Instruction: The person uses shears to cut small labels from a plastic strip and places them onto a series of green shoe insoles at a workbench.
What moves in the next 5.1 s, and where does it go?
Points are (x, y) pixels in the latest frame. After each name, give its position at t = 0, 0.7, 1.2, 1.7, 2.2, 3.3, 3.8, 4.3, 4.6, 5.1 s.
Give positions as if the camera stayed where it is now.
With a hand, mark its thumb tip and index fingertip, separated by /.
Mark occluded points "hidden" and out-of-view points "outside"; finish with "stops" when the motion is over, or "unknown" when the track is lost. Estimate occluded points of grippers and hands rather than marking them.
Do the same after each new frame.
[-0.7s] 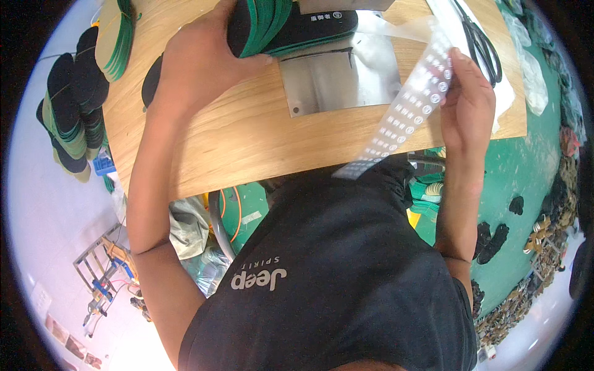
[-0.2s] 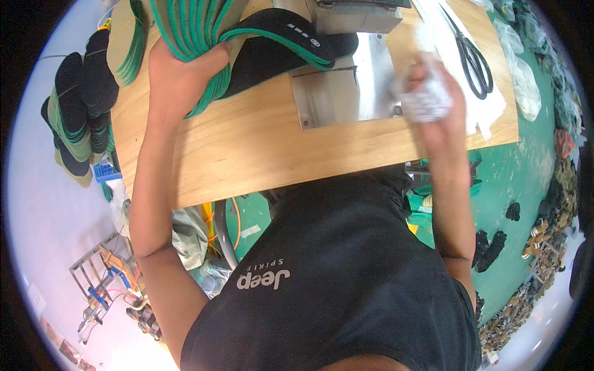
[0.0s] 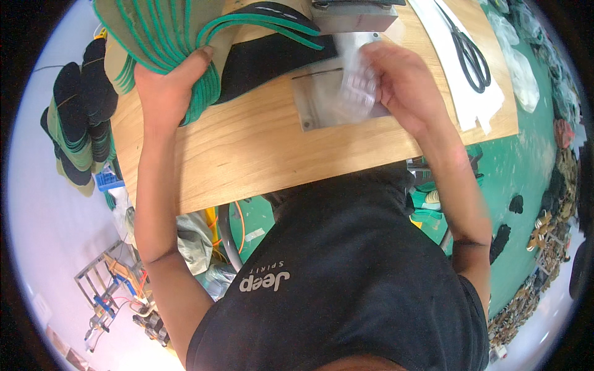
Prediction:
stack of green and black insoles: (190, 42) (175, 54) (173, 49) (176, 51) (172, 45) (231, 31) (262, 17) (267, 25) stops
clear plastic label strip: (357, 85) (509, 102) (378, 133) (352, 121) (351, 123) (352, 125) (352, 125) (403, 123) (406, 113) (437, 116)
black shears: (466, 50) (466, 50) (466, 50) (466, 50) (466, 50) (466, 50) (466, 50) (466, 50) (480, 54) (518, 169)
left hand: (208, 48)/(194, 39) (198, 45)/(185, 37) (199, 48)/(183, 33) (205, 48)/(188, 31) (204, 51)/(184, 29) (248, 50)/(218, 16) (282, 65)/(251, 13) (434, 69)/(430, 75) (437, 75)/(436, 79) (472, 58)/(466, 66)
right hand: (375, 50)/(364, 56) (501, 60)/(484, 33) (363, 57)/(362, 73) (346, 58)/(351, 79) (346, 54)/(352, 72) (360, 62)/(367, 83) (382, 54)/(376, 69) (477, 61)/(480, 54) (475, 58)/(475, 39) (508, 195)/(478, 135)

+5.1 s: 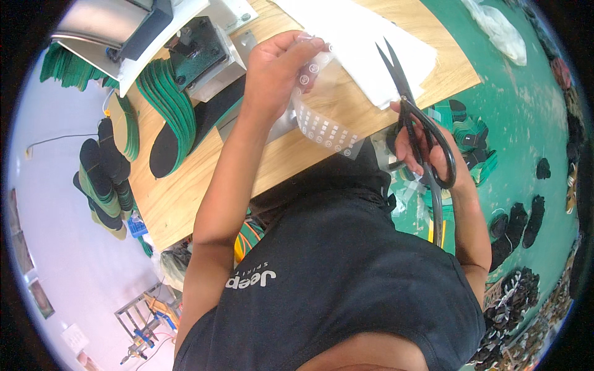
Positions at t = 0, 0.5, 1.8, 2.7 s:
clear plastic label strip: (311, 113) (318, 114) (317, 106) (290, 116)
black shears: (415, 116) (394, 114) (380, 107) (427, 65)
left hand: (316, 42)/(324, 51) (325, 46)/(329, 54) (333, 40)/(338, 48) (285, 70)/(296, 70)
right hand: (441, 155)/(398, 106) (431, 152)/(377, 108) (391, 132)/(366, 96) (417, 64)/(412, 54)

